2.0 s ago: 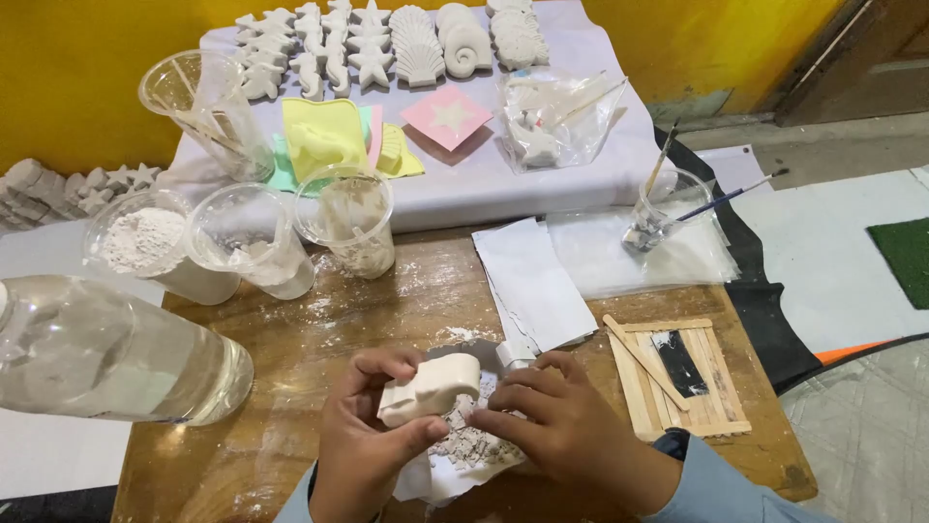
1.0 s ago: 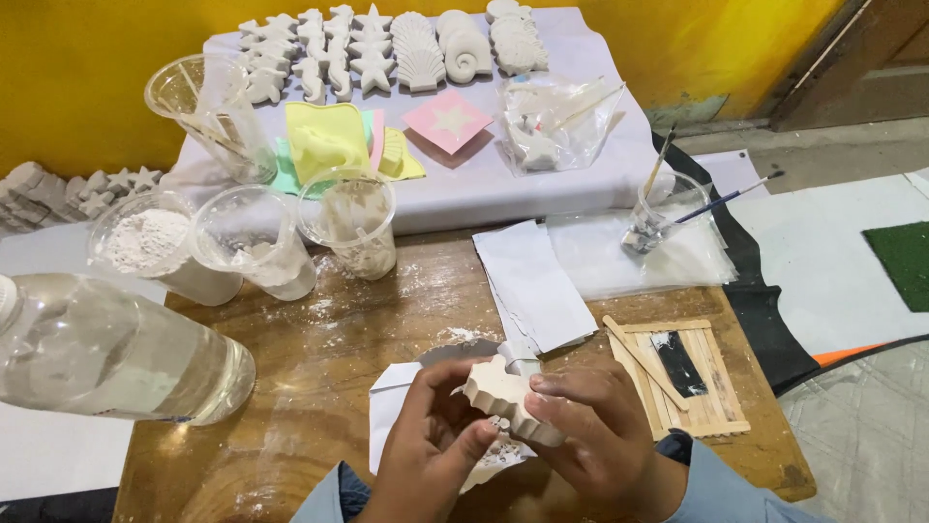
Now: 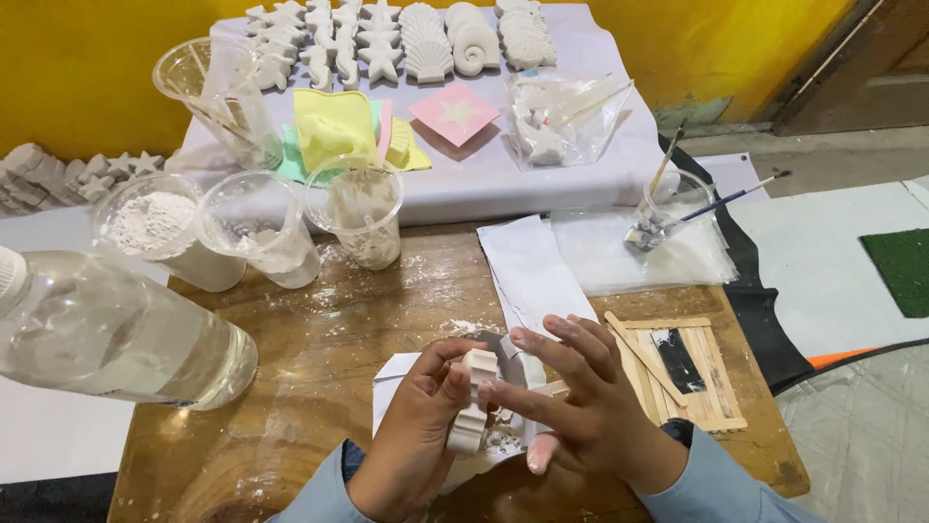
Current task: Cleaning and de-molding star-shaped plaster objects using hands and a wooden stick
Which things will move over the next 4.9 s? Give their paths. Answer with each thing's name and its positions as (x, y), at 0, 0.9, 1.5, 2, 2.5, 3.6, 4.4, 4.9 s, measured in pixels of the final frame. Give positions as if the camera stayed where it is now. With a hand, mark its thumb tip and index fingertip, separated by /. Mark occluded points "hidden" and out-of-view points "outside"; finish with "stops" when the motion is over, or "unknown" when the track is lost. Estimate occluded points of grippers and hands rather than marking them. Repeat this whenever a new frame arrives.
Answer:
white plaster seahorse: (473, 401) (494, 408) (464, 386) (487, 447) (462, 427) (455, 414) (456, 411) (457, 395)
pink silicone star mold: (454, 113) (454, 113) (454, 113) (454, 113) (454, 113) (454, 113) (477, 138) (481, 300)
white plaster star: (457, 112) (457, 112) (457, 112) (457, 112) (457, 112) (457, 112) (477, 133) (481, 296)
left hand: (458, 366)/(481, 351) (445, 356)/(501, 351) (482, 397)/(482, 353) (508, 480)/(486, 425) (470, 462)/(445, 390) (453, 434)/(442, 376) (452, 433)/(437, 372) (465, 424)/(435, 371)
right hand: (538, 475)/(488, 390) (529, 439)/(495, 346) (526, 384)/(514, 326) (516, 457)/(500, 430) (530, 260)/(515, 228) (509, 108)/(513, 108) (517, 142)/(514, 140) (510, 278)/(515, 286)

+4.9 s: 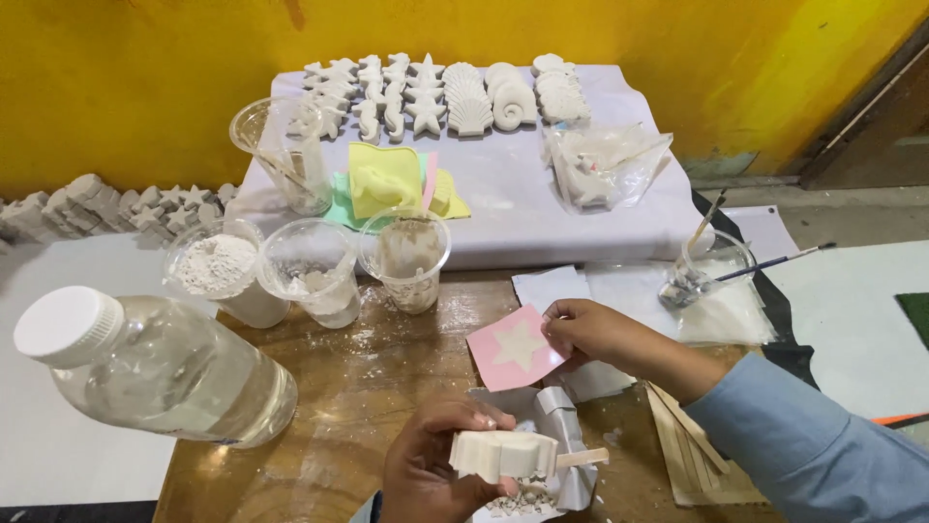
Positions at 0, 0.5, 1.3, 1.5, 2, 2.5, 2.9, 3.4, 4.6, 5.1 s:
white plaster seahorse: (502, 455) (519, 487) (512, 188) (500, 154) (507, 155) (506, 156) (517, 157) stops
pink silicone star mold: (515, 349) (512, 348) (512, 348) (512, 348) (512, 348) (512, 348) (512, 348) (517, 358) (566, 334) (566, 364)
white plaster star: (517, 346) (516, 345) (516, 345) (516, 345) (516, 345) (516, 345) (516, 345) (520, 357) (569, 329) (574, 361)
white paper tray of plaster scraps: (520, 462) (520, 462) (520, 462) (520, 462) (520, 462) (520, 462) (505, 441) (499, 460) (381, 398) (375, 406)
left hand: (512, 488)/(481, 428) (488, 522)/(503, 469) (466, 443)/(440, 403) (461, 442)/(446, 415) (462, 442)/(455, 436) (456, 432)/(453, 437) (446, 413)/(450, 400) (463, 478)/(451, 436) (357, 424)/(346, 399) (523, 355)/(510, 335)
right hand: (545, 328)/(549, 337) (554, 396)/(525, 379) (505, 212)/(525, 201) (495, 171)/(521, 166) (496, 166)/(525, 160) (492, 153)/(529, 156) (495, 222)/(497, 213) (539, 350)/(558, 367) (598, 330)/(602, 342) (604, 367)/(607, 380)

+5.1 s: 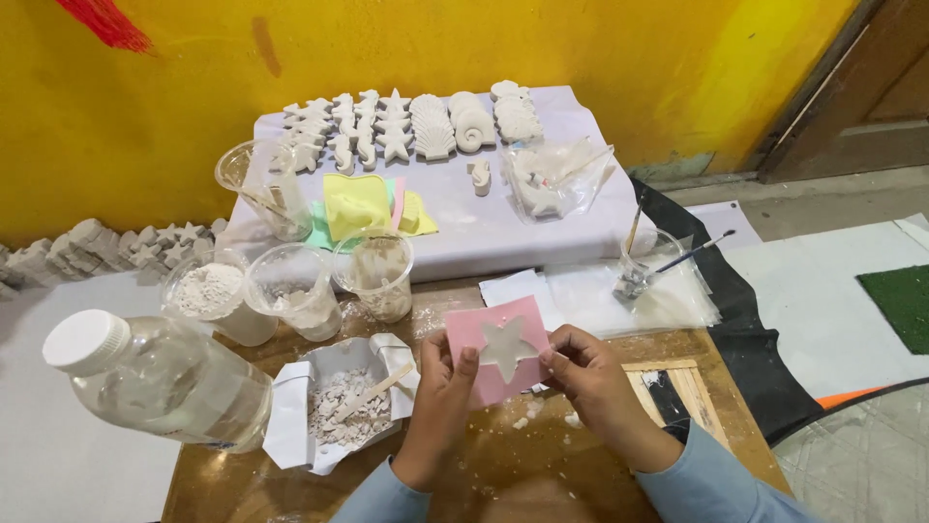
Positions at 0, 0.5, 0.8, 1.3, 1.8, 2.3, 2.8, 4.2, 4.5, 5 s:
pink silicone star mold: (499, 349) (487, 382) (488, 379) (503, 398) (509, 405) (513, 360) (510, 365) (504, 390) (515, 375) (515, 376)
white plaster star: (505, 346) (494, 376) (496, 375) (510, 397) (513, 405) (519, 365) (517, 371) (502, 393) (516, 383) (516, 382)
left hand: (468, 346)/(464, 332) (499, 380)/(477, 357) (497, 378)/(477, 357) (513, 403)/(501, 369) (515, 414)/(505, 392) (485, 371)/(488, 366) (477, 367)/(480, 384) (513, 397)/(499, 377) (484, 371)/(481, 358) (480, 370)/(479, 398)
right hand: (545, 353)/(550, 365) (520, 368)/(526, 381) (522, 367)/(526, 382) (533, 363)/(523, 366) (520, 378)/(523, 393) (545, 339)/(542, 354) (545, 343)/(538, 359) (523, 370)/(529, 388) (534, 354)/(533, 369) (537, 354)/(523, 352)

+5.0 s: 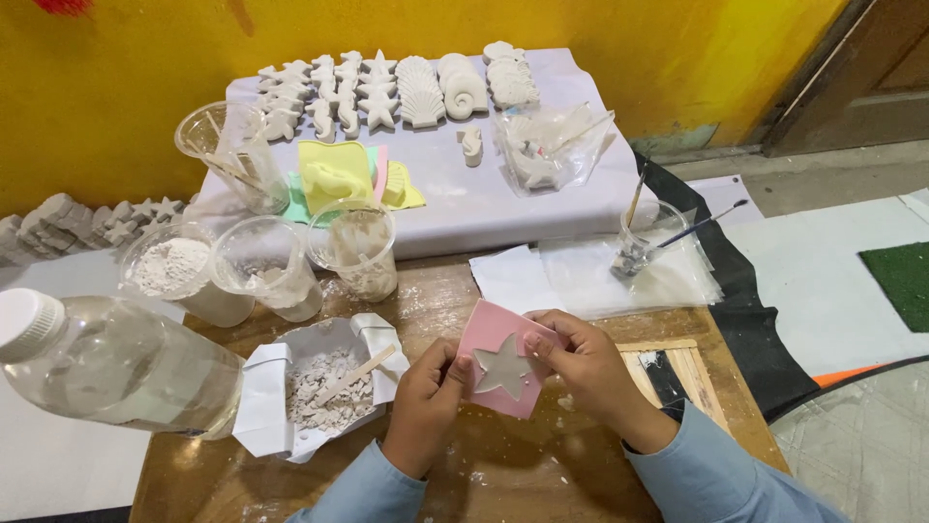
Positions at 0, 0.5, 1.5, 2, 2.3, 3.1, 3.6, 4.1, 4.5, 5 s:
pink silicone star mold: (502, 360) (504, 358) (509, 378) (511, 377) (508, 379) (515, 348) (506, 352) (506, 354) (513, 346) (506, 341)
white plaster star: (504, 368) (506, 365) (501, 383) (508, 383) (502, 383) (509, 351) (501, 352) (500, 354) (507, 343) (499, 338)
left hand: (467, 353)/(466, 383) (473, 358)/(479, 379) (504, 396)/(489, 358) (475, 357)/(481, 373) (467, 356)/(466, 381) (477, 358)/(483, 370) (464, 353)/(467, 376) (459, 349)/(469, 367) (495, 378)/(493, 362) (481, 367)/(484, 346)
right hand: (528, 336)/(514, 334) (530, 334)/(528, 350) (512, 356)/(516, 367) (520, 343)/(524, 362) (517, 345)/(523, 364) (537, 320)/(527, 331) (534, 327)/(524, 334) (535, 323)/(538, 350) (542, 319)/(534, 325) (538, 321)/(526, 333)

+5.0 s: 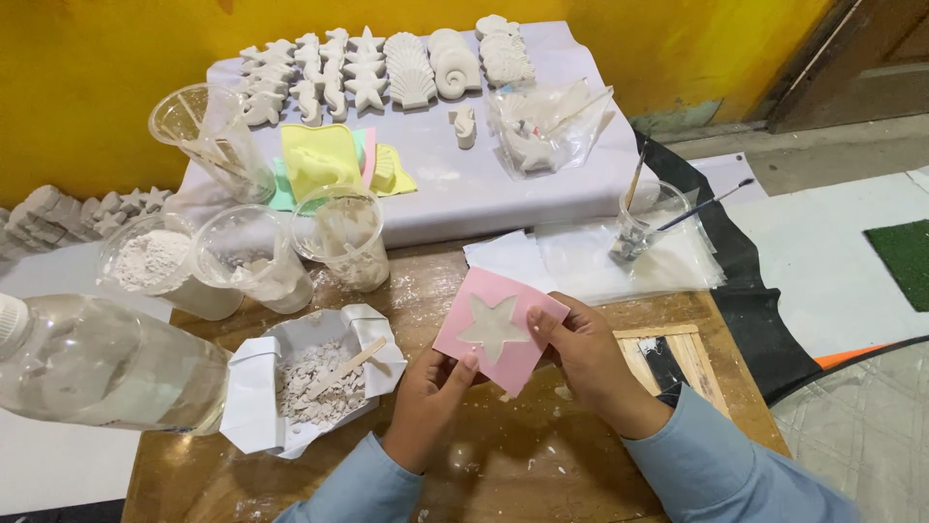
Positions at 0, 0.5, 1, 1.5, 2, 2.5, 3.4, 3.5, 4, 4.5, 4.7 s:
pink silicone star mold: (499, 330) (478, 338) (482, 353) (483, 349) (480, 352) (480, 355) stops
white plaster star: (492, 327) (469, 334) (479, 351) (483, 347) (480, 352) stops
left hand: (473, 356)/(477, 334) (467, 345)/(466, 333) (478, 362)/(444, 356) (442, 343)/(455, 361) (435, 341)/(445, 361) stops
right hand: (532, 309)/(520, 321) (493, 370)/(499, 320) (531, 329)/(505, 312) (518, 325)/(504, 333) (524, 325)/(524, 348) (523, 324)/(516, 344) (518, 334)/(521, 346) stops

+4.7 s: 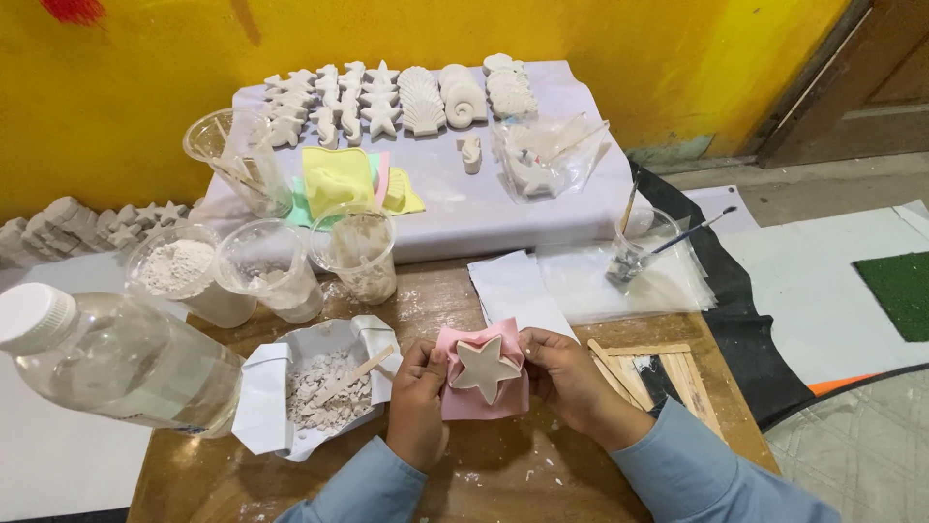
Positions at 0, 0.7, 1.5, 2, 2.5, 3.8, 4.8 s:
pink silicone star mold: (483, 370) (485, 371) (486, 345) (489, 347) (493, 355) (539, 311) (493, 335)
white plaster star: (483, 368) (489, 364) (493, 340) (490, 340) (511, 356) (530, 340) (469, 372)
left hand: (442, 348)/(444, 369) (450, 350)/(455, 364) (460, 351)/(463, 354) (460, 350)/(462, 351) (476, 364)/(470, 382) (455, 355)/(451, 340) (448, 354)/(482, 342)
right hand: (515, 343)/(520, 361) (524, 338)/(524, 357) (535, 320)/(514, 331) (533, 325)/(507, 323) (497, 360)/(507, 320) (521, 346)/(542, 306) (494, 372)/(486, 357)

